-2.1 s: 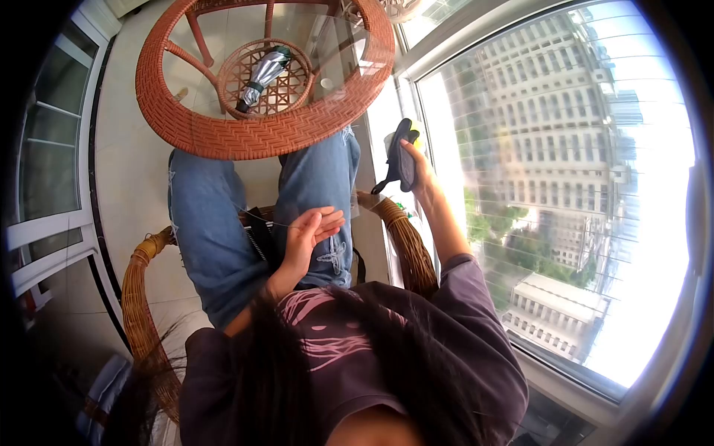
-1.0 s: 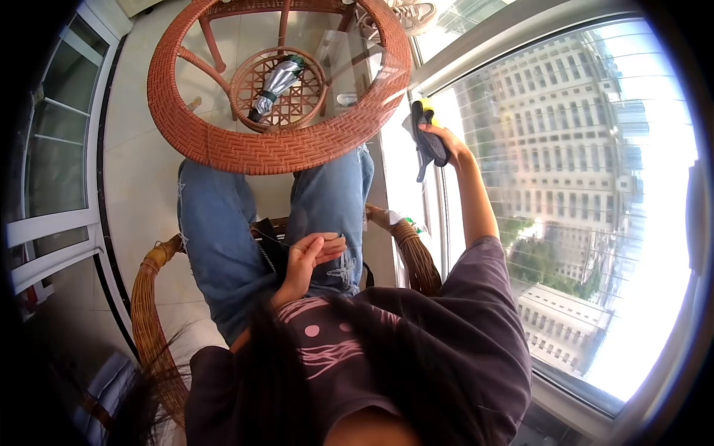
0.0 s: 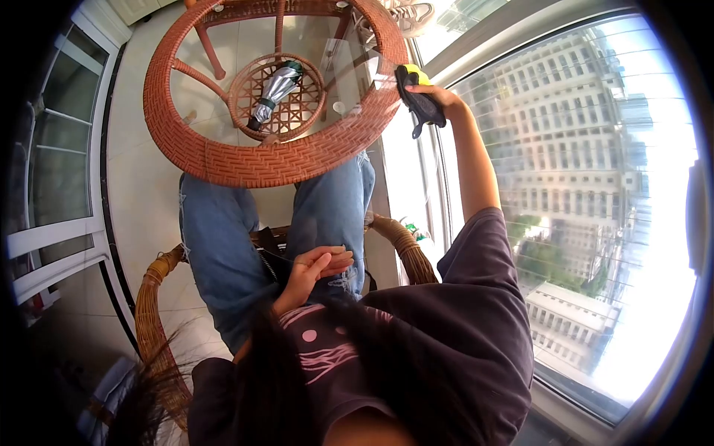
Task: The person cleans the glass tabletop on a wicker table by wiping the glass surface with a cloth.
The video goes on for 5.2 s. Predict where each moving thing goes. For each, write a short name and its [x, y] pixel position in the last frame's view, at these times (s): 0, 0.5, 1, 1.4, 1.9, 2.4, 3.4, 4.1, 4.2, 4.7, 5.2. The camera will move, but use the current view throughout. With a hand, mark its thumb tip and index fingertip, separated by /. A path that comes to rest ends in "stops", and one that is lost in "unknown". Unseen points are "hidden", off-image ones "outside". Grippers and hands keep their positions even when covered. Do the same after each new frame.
yellow and gray cleaning cloth: [418, 97] [433, 173] [423, 194] [426, 123] [430, 134] [419, 190] [419, 209] [419, 128] [423, 140] [418, 208] [408, 145]
round clear glass tabletop: [328, 154] [328, 156] [326, 155] [325, 152] [324, 154] [323, 151] [324, 163] [313, 152] [315, 151] [311, 156] [321, 159]
left hand: [326, 253]/[342, 251] [321, 250]/[337, 249] [282, 237]/[300, 238] [285, 239]/[302, 242] [274, 235]/[291, 239] [259, 229]/[276, 237] [259, 235]/[276, 241] [260, 240]/[275, 244] [260, 238]/[276, 241] [261, 239]/[278, 241] [284, 240]/[301, 241]
right hand: [408, 91]/[405, 98] [428, 160]/[423, 158] [423, 184]/[417, 178] [421, 113]/[416, 115] [426, 119]/[421, 122] [420, 178]/[413, 172] [420, 200]/[412, 194] [418, 114]/[408, 115] [423, 126]/[412, 128] [417, 201]/[411, 193] [411, 151]/[414, 138]

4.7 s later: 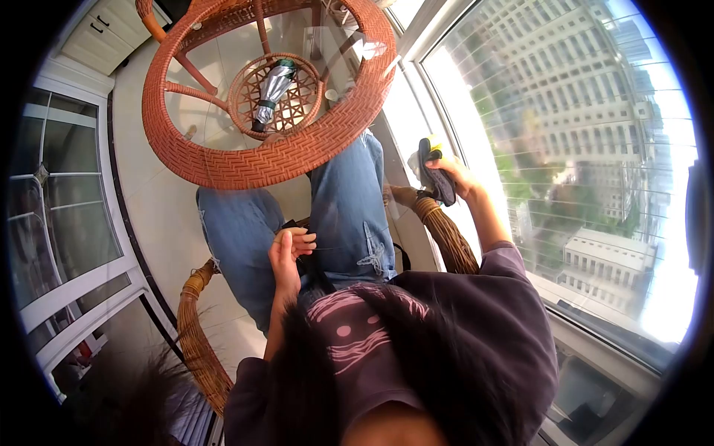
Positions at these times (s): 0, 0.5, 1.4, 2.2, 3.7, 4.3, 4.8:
yellow and gray cleaning cloth: [435, 171] [409, 109] [407, 140] [400, 145] [409, 136] [432, 123] [427, 139]
round clear glass tabletop: [316, 143] [326, 142] [322, 144] [319, 126] hidden [316, 125] [318, 125]
left hand: [285, 233]/[303, 232] [307, 229]/[325, 227] [308, 230]/[326, 227] [318, 191]/[337, 187] unknown
right hand: [431, 163]/[424, 157] [414, 114]/[413, 101] [416, 145]/[406, 131] [410, 151]/[399, 137] [424, 141]/[409, 129] [428, 124]/[429, 107] [419, 122]/[416, 107]

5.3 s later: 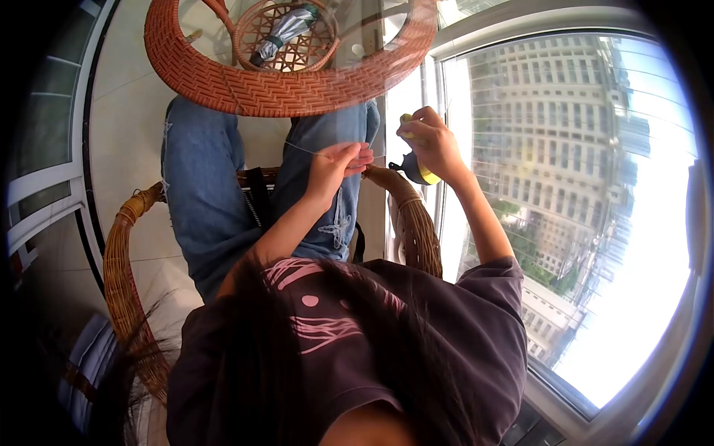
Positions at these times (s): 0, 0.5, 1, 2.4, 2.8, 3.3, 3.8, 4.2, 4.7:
yellow and gray cleaning cloth: [418, 159] [415, 150] [411, 147] [393, 132] [386, 141] [383, 148] [396, 132] [411, 129] [409, 138]
right hand: [407, 139]/[402, 132] [407, 134]/[406, 125] [405, 129]/[409, 122] [409, 130]/[394, 119] [395, 148]/[381, 136] [396, 140]/[386, 128] [417, 124]/[412, 115] [411, 132]/[425, 122] [402, 136]/[413, 128]

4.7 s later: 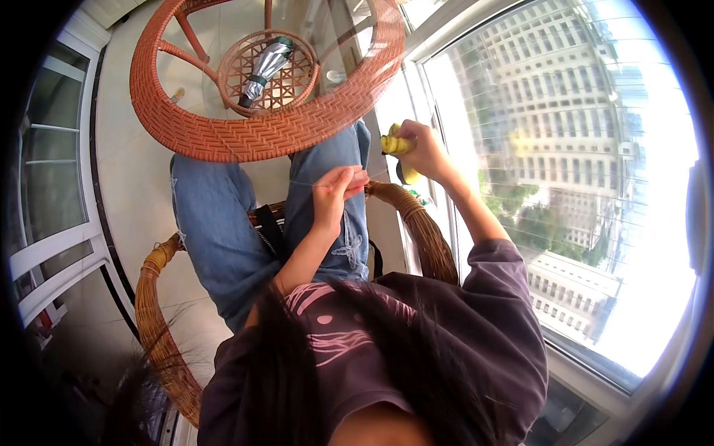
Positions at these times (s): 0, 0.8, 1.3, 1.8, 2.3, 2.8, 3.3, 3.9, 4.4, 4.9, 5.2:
yellow and gray cleaning cloth: [399, 151] [374, 175] [372, 175] [386, 160] [323, 137] [324, 114] [362, 99] [397, 129] [385, 119] [374, 139] [412, 116]
round clear glass tabletop: [314, 96] [309, 99] [309, 100] [308, 100] [303, 100] [301, 102] [300, 104] [303, 104] [302, 105] [311, 97] [310, 99]
left hand: [349, 168]/[359, 168] [350, 168]/[359, 168] [351, 169]/[360, 168] [352, 171]/[360, 167] [352, 175]/[357, 167] [351, 174]/[358, 169] [359, 185]/[361, 169] [356, 195]/[360, 168] [352, 188]/[349, 162] [338, 181]/[338, 169] [344, 180]/[344, 178]
right hand: [393, 150]/[401, 139] [378, 162]/[383, 155] [374, 166]/[382, 158] [377, 142]/[383, 132] [299, 144]/[288, 127] [313, 134]/[291, 121] [339, 114]/[324, 90] [384, 147]/[366, 117] [358, 135]/[345, 100] [362, 166]/[338, 132] [410, 114]/[411, 88]

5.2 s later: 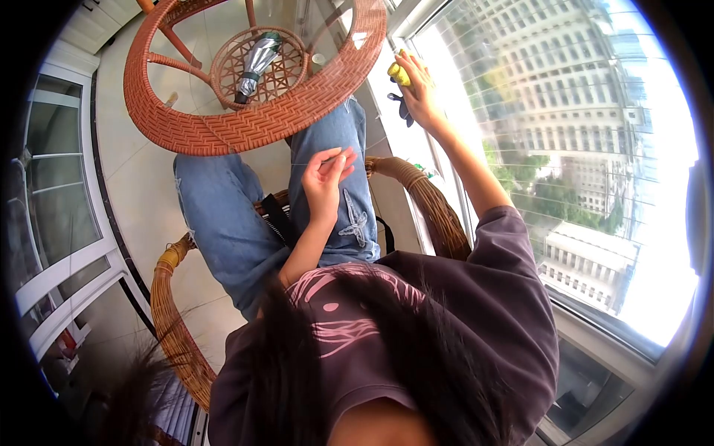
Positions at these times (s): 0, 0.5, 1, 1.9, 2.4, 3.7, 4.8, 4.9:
yellow and gray cleaning cloth: [402, 87] [368, 124] [413, 112] [408, 134] [404, 106] [417, 93] [388, 149] [389, 149]
left hand: [340, 156]/[340, 155] [338, 159]/[339, 157] [346, 149]/[355, 153] [351, 141]/[359, 146] [346, 142]/[356, 147] [340, 144]/[353, 149] stops
right hand: [400, 85]/[397, 59] [372, 149]/[342, 132] [432, 98]/[425, 96] [425, 111]/[407, 106] [397, 127]/[391, 105] [412, 109]/[400, 100] [381, 138]/[364, 140] [381, 137]/[364, 139]

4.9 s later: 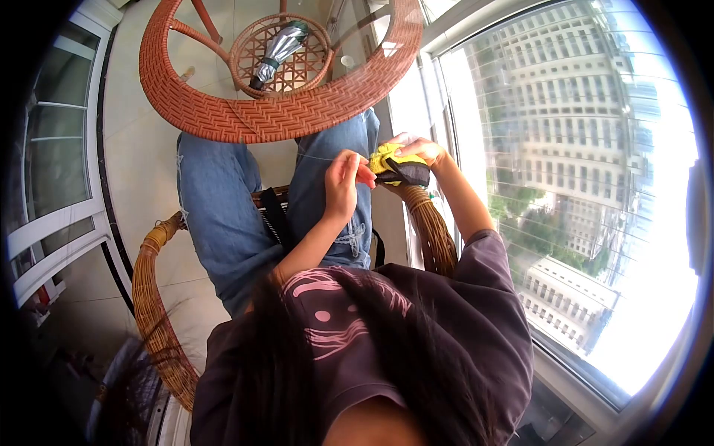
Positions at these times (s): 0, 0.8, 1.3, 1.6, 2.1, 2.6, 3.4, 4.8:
yellow and gray cleaning cloth: [399, 166] [449, 131] [451, 139] [404, 158] [442, 154] [391, 152] [432, 58] [393, 12]
round clear glass tabletop: [321, 78] [322, 80] [324, 77] [325, 75] [322, 76] [323, 77] [322, 61] [310, 61]
left hand: [354, 154]/[364, 164] [353, 153]/[363, 164] [352, 154]/[363, 166] [353, 153]/[365, 164] [353, 153]/[364, 165] [341, 161]/[351, 174] [339, 161]/[350, 174] [335, 164]/[348, 175]
right hand: [394, 153]/[376, 151] [448, 128]/[448, 113] [447, 129]/[450, 121] [404, 144]/[395, 144] [459, 137]/[443, 131] [391, 164]/[376, 146] [424, 64]/[433, 42] [370, 6]/outside

